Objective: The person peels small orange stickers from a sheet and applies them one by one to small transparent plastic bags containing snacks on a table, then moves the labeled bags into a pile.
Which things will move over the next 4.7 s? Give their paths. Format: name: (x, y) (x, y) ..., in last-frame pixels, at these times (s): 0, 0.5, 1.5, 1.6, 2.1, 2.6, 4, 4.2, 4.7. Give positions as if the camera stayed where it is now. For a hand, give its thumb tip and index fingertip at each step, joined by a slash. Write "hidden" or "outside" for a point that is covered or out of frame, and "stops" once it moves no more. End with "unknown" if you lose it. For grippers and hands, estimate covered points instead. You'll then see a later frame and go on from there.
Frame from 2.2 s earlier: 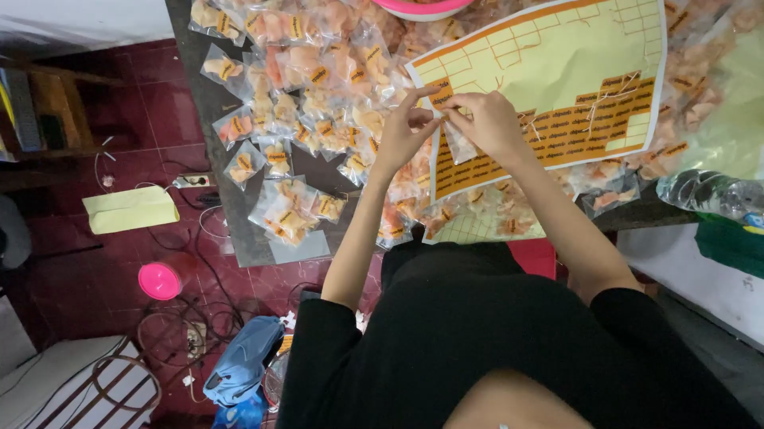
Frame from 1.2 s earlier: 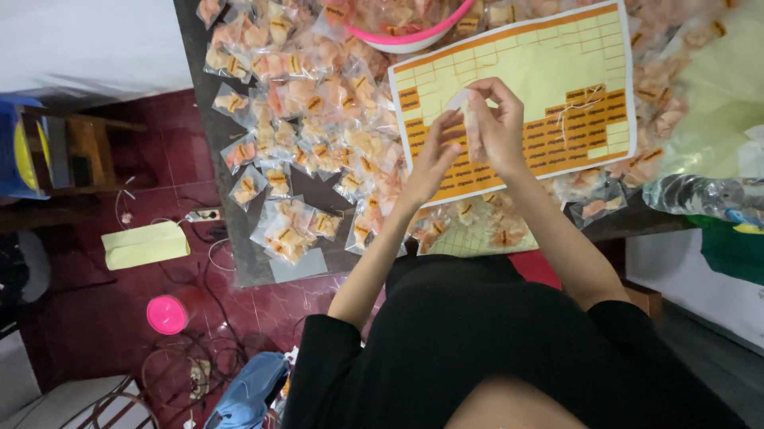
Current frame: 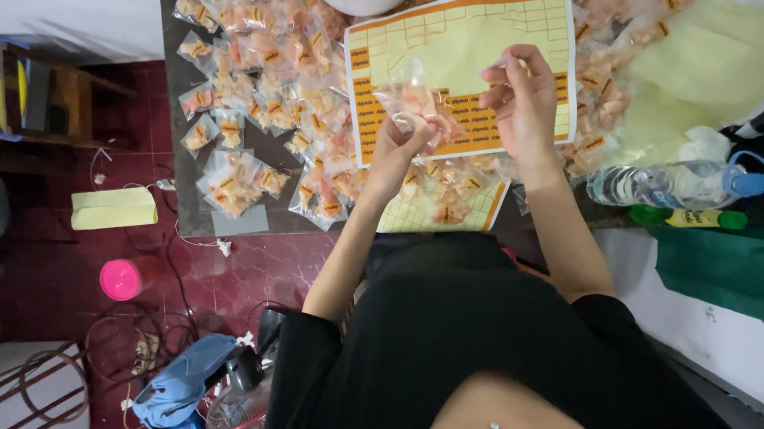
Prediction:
clear bag of pink-orange snacks: (420, 113) (464, 116) (465, 106) (464, 101) (470, 101) (451, 112) (458, 117) (458, 118) (465, 117)
small orange sticker: (495, 67) (511, 81) (480, 98) (481, 98) (507, 90) (493, 102) (461, 118) (461, 118) (468, 111)
left hand: (434, 127)/(419, 117) (468, 145)/(458, 98) (480, 130)/(475, 82) (480, 127)/(473, 77) (482, 124)/(472, 79) (463, 114)/(457, 75) (472, 128)/(463, 92) (473, 129)/(463, 91) (462, 116)/(472, 93)
right hand: (510, 59)/(504, 57) (518, 95)/(519, 95) (489, 97)/(488, 91) (486, 96)/(486, 90) (511, 81)/(507, 73) (497, 94)/(504, 89) (467, 116)/(471, 100) (467, 117)/(472, 99) (473, 113)/(474, 101)

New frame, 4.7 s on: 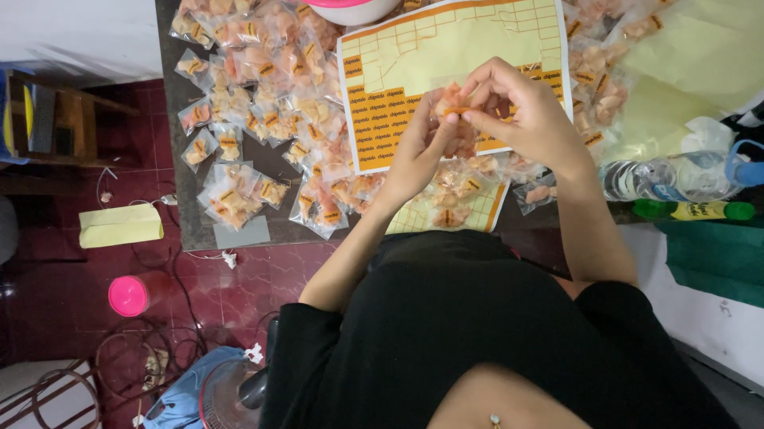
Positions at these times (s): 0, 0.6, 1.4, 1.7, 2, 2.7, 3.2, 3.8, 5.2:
clear bag of pink-orange snacks: (456, 117) (441, 112) (452, 114) (452, 116) (452, 115) (436, 130) (438, 134) (418, 130) (329, 128)
small orange sticker: (458, 111) (451, 109) (456, 105) (453, 112) (456, 111) (439, 126) (440, 132) (418, 130) (329, 124)
left hand: (453, 116)/(462, 93) (436, 108)/(442, 90) (438, 106)/(451, 89) (438, 111)/(450, 92) (445, 116)/(450, 95) (438, 131)/(440, 111) (442, 132)/(442, 133) (413, 129)/(420, 117) (335, 134)/(335, 97)
right hand: (463, 113)/(464, 100) (475, 92)/(478, 72) (459, 108)/(494, 36) (461, 101)/(484, 41) (458, 115)/(478, 51) (455, 119)/(457, 72) (448, 128)/(451, 87) (423, 136)/(417, 89) (336, 126)/(329, 78)

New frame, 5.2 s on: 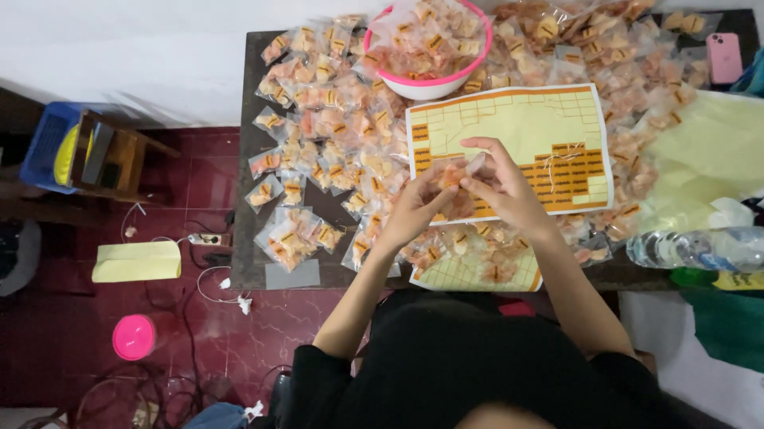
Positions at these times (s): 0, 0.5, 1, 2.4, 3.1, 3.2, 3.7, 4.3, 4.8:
clear bag of pink-orange snacks: (455, 184) (444, 188) (430, 187) (413, 192) (407, 187) (406, 188) (408, 193) (411, 191) (414, 195)
small orange sticker: (455, 180) (446, 188) (438, 184) (419, 188) (410, 186) (410, 188) (408, 193) (413, 190) (414, 191)
left hand: (462, 189)/(465, 159) (448, 186)/(453, 162) (440, 189)/(438, 161) (416, 190)/(419, 159) (402, 186)/(413, 162) (402, 188)/(412, 161) (418, 200)/(417, 164) (405, 186)/(427, 171) (409, 187)/(426, 163)
right hand: (460, 182)/(461, 144) (447, 189)/(455, 140) (441, 184)/(440, 143) (423, 195)/(419, 148) (419, 187)/(413, 152) (419, 187)/(415, 152) (413, 189)/(415, 154) (420, 198)/(415, 159) (415, 196)/(411, 153)

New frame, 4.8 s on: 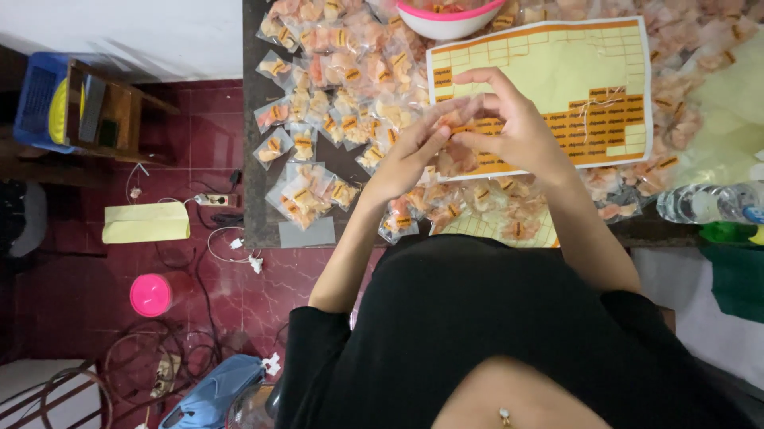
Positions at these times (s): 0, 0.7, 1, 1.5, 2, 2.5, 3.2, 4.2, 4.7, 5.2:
clear bag of pink-orange snacks: (455, 136) (462, 137) (456, 138) (459, 138) (463, 134) (471, 133) (473, 140) (443, 157) (389, 168) (331, 182)
small orange sticker: (455, 131) (461, 132) (459, 136) (462, 133) (465, 125) (470, 130) (475, 135) (445, 155) (385, 173) (332, 184)
left hand: (450, 126)/(470, 99) (466, 136)/(479, 104) (458, 135)/(461, 106) (457, 137)/(470, 105) (461, 134)/(472, 99) (464, 131)/(481, 93) (471, 148)/(486, 106) (437, 159)/(455, 131) (387, 181)/(375, 156) (333, 193)/(327, 190)
right hand: (456, 137)/(454, 85) (472, 128)/(471, 80) (479, 135)/(457, 87) (471, 137)/(447, 82) (481, 129)/(458, 78) (482, 133)/(465, 74) (481, 144)/(468, 80) (450, 147)/(434, 114) (384, 170)/(366, 141) (328, 192)/(319, 163)

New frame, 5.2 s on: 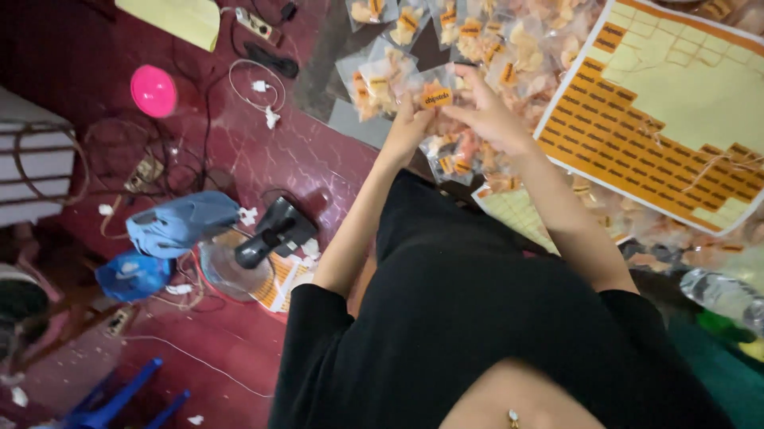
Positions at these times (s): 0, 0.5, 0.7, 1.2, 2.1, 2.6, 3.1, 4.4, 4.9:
clear bag of pink-orange snacks: (436, 93) (408, 38) (418, 49) (395, 69) (415, 74) (415, 74) (415, 74) (415, 74) hidden
small orange sticker: (437, 97) (412, 37) (421, 49) (401, 71) (415, 64) (415, 64) (415, 64) (415, 64) hidden
left hand: (433, 107)/(428, 100) (374, 60)/(369, 43) (378, 68)/(380, 57) (364, 43)/(369, 35) (389, 39)/(378, 17) (385, 22)/(380, 9) outside outside (440, 3)/outside
right hand: (442, 108)/(448, 68) (412, 46)/(416, 25) (421, 58)/(422, 39) (407, 72)/(414, 50) (408, 35)/(424, 35) (409, 35)/(429, 29) outside outside outside

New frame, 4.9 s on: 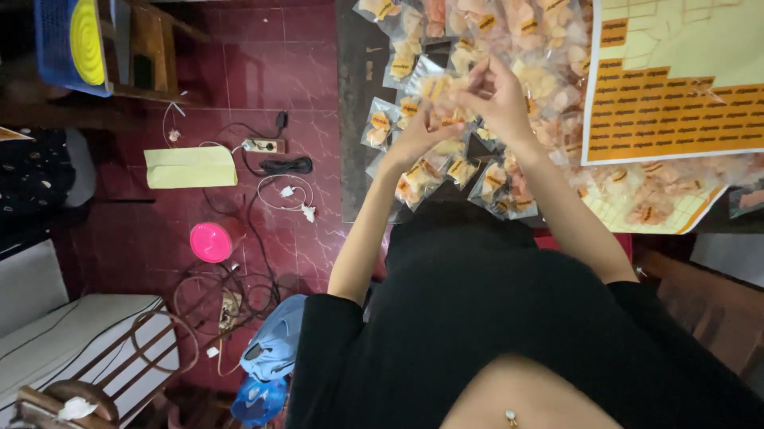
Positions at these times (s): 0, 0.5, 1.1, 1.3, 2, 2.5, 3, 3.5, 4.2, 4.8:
labeled bag of yellow snacks: (432, 87) (443, 137) hidden hidden hidden hidden hidden hidden hidden hidden
labeled bag of pale yellow snacks: hidden (508, 50) (458, 115) (458, 119) (523, 92) (528, 113) (493, 169) (489, 160) outside outside
left hand: (463, 124)/(447, 97) (447, 129)/(450, 117) (467, 135)/(451, 105) (480, 133)/(485, 133) (554, 104)/(537, 85) (539, 138)/(535, 118) (495, 198)/(499, 178) (479, 178)/(485, 154) (427, 4)/outside outside
right hand: (453, 93)/(473, 83) (519, 71)/(528, 48) (471, 140)/(483, 134) (472, 147)/(481, 136) (545, 100)/(551, 84) (550, 125)/(553, 117) (503, 196)/(517, 187) (498, 196)/(519, 185) (428, 43)/(449, 29) (451, 26)/(460, 28)

